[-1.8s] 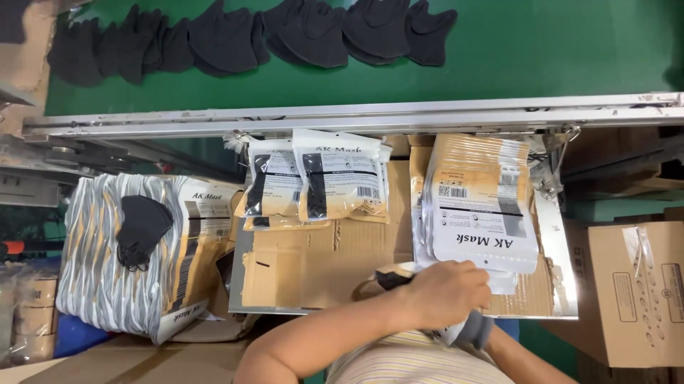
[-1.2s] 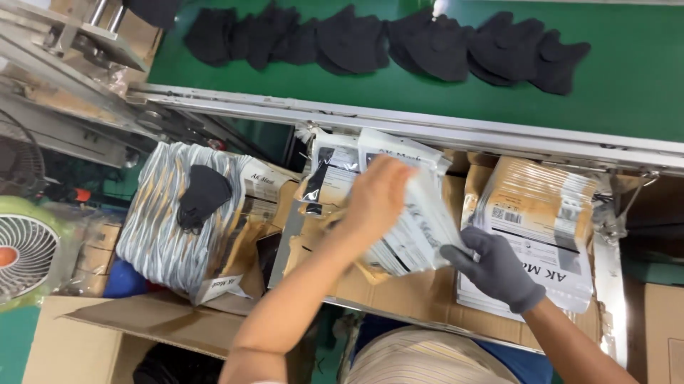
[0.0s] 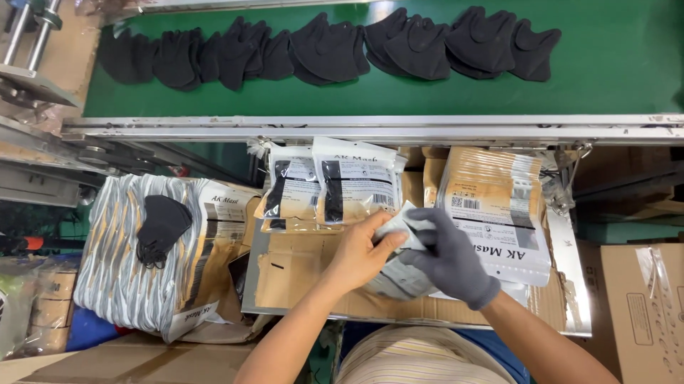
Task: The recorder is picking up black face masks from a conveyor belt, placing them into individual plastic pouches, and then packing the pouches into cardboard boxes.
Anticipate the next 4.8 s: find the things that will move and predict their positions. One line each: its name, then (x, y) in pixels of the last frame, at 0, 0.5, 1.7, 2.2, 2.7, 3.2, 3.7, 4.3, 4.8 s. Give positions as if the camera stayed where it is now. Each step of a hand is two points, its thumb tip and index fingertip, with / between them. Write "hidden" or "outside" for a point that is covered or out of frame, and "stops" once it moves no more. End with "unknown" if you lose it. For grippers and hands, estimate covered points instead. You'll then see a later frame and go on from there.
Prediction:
AK Mask plastic pouch: (401, 261) (413, 274) (304, 159) stops
stack of black masks: (406, 48) (406, 48) (455, 20) (473, 20) (521, 41) (519, 143) (515, 169) (518, 183) (572, 228)
AK Mask plastic pouch: (494, 219) (494, 219) (494, 219) (494, 219) (494, 219) (494, 219) (494, 219) (494, 219) (469, 186)
left hand: (406, 237)/(399, 226) (419, 243)/(414, 237) (332, 60)/(334, 30) (447, 74)/(442, 24) (467, 60)/(473, 14) (481, 194)/(483, 94) (454, 198)/(484, 134) (466, 249)/(469, 232) (484, 205)/(479, 204)
right hand: (402, 258)/(411, 219) (426, 254)/(422, 244) (574, 30)/(604, 13) (514, 42)/(561, 19) (526, 64)/(557, 44) (495, 197)/(530, 135) (471, 207)/(488, 158) (492, 218)/(493, 182) (528, 244)/(523, 211)

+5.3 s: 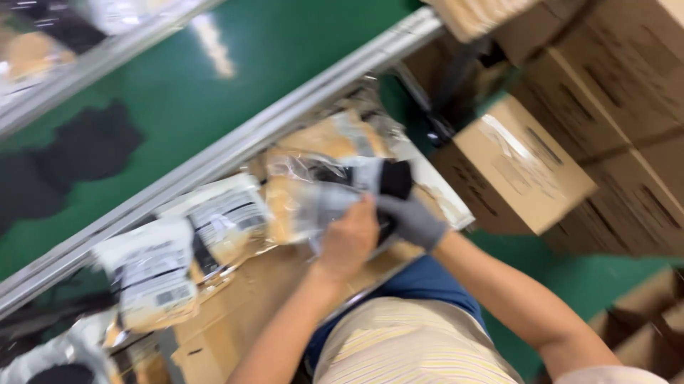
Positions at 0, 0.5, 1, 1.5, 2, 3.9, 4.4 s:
stack of black masks: (379, 187) (373, 272) hidden hidden hidden hidden hidden
AK Mask plastic pouch: (326, 208) (354, 290) (367, 285) (192, 262) stops
stack of black masks: (69, 160) (69, 160) (69, 160) (69, 160) (69, 160) (149, 114) (140, 121)
left hand: (366, 220)/(365, 196) (376, 247)/(371, 239) (365, 239)/(355, 231) (178, 261)/(141, 244) (201, 266)/(164, 257) (100, 233)/(31, 209) (98, 186)/(65, 161)
right hand: (383, 227)/(367, 212) (372, 290)/(361, 273) (369, 256)/(363, 240) (413, 72)/(408, 80) outside (239, 45)/(272, 8) (192, 56)/(203, 44)

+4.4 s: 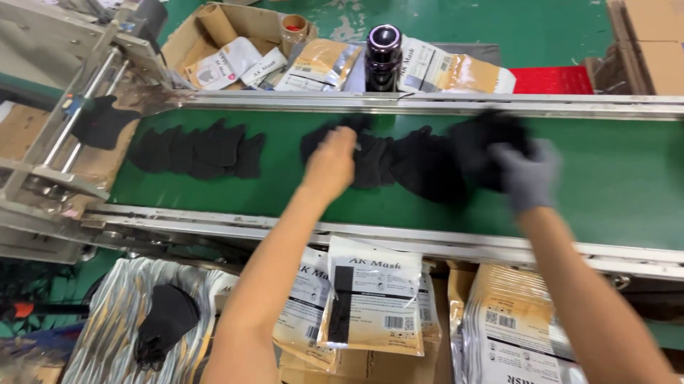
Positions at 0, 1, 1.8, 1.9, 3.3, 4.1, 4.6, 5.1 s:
stack of black masks: (422, 158) (527, 265) (494, 310) (539, 305) (518, 367) hidden hidden hidden
AK Mask plastic pouch: (524, 336) (524, 336) (524, 336) (524, 336) (461, 333) outside (348, 301) hidden
left hand: (344, 165)/(346, 137) (507, 302)/(479, 222) (473, 309)/(500, 272) (492, 302)/(500, 263) outside/(528, 362) (474, 379)/(481, 372) (322, 258)/(321, 249) outside
right hand: (498, 149)/(511, 146) (521, 300)/(562, 261) (488, 336)/(499, 285) (533, 332)/(555, 289) (515, 379)/(510, 364) outside/(489, 368) (441, 363)/(446, 363) outside

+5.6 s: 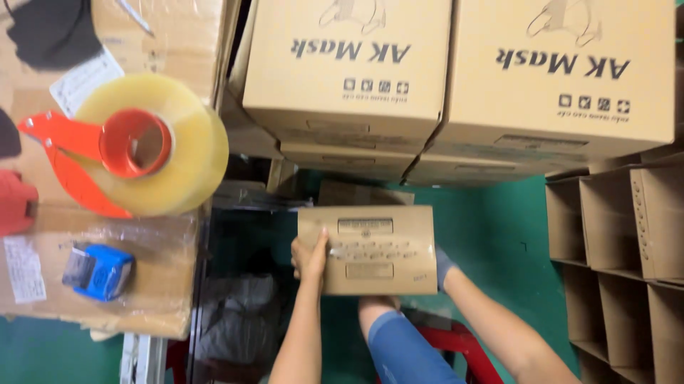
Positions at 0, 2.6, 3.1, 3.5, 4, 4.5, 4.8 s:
left hand: (328, 232)/(301, 237) outside outside outside outside outside outside

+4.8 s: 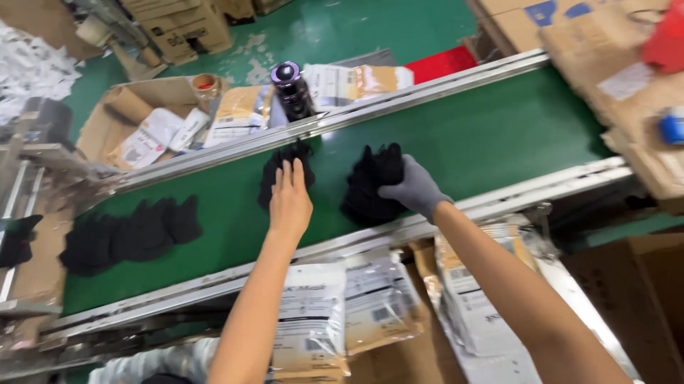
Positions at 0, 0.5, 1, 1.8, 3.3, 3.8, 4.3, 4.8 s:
stack of black masks: (358, 183) (499, 263) (461, 286) (492, 251) (517, 332) (538, 361) outside hidden
AK Mask plastic pouch: (481, 288) (481, 288) (481, 288) (481, 288) (456, 255) (457, 318) (486, 360) outside
left hand: (306, 195)/(303, 164) (455, 301)/(422, 229) (439, 310)/(433, 231) (447, 304)/(446, 276) (479, 278)/(480, 271) (507, 365)/(514, 339) outside outside
right hand: (379, 193)/(385, 168) (469, 291)/(485, 252) (452, 310)/(460, 241) (485, 281)/(482, 239) (505, 330)/(497, 310) (511, 356)/(499, 337) outside outside

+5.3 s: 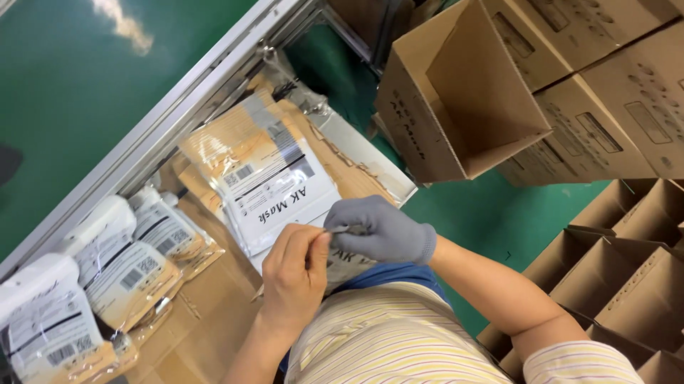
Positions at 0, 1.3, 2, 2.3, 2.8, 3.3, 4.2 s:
AK Mask plastic pouch: (48, 325) (48, 325) outside (4, 382) outside outside (487, 59)
AK Mask plastic pouch: (337, 261) (114, 274) (91, 286) (60, 280) (63, 268) (73, 294) (569, 89)
left hand: (326, 234)/(319, 237) (5, 284)/(34, 289) (51, 383)/outside outside outside/(54, 375) outside (464, 58)/(453, 19)
right hand: (333, 248)/(330, 239) (154, 260)/(155, 236) (102, 287)/(113, 274) (72, 269)/(92, 269) (88, 281)/(99, 272) (86, 293)/(90, 286) (549, 107)/(561, 74)

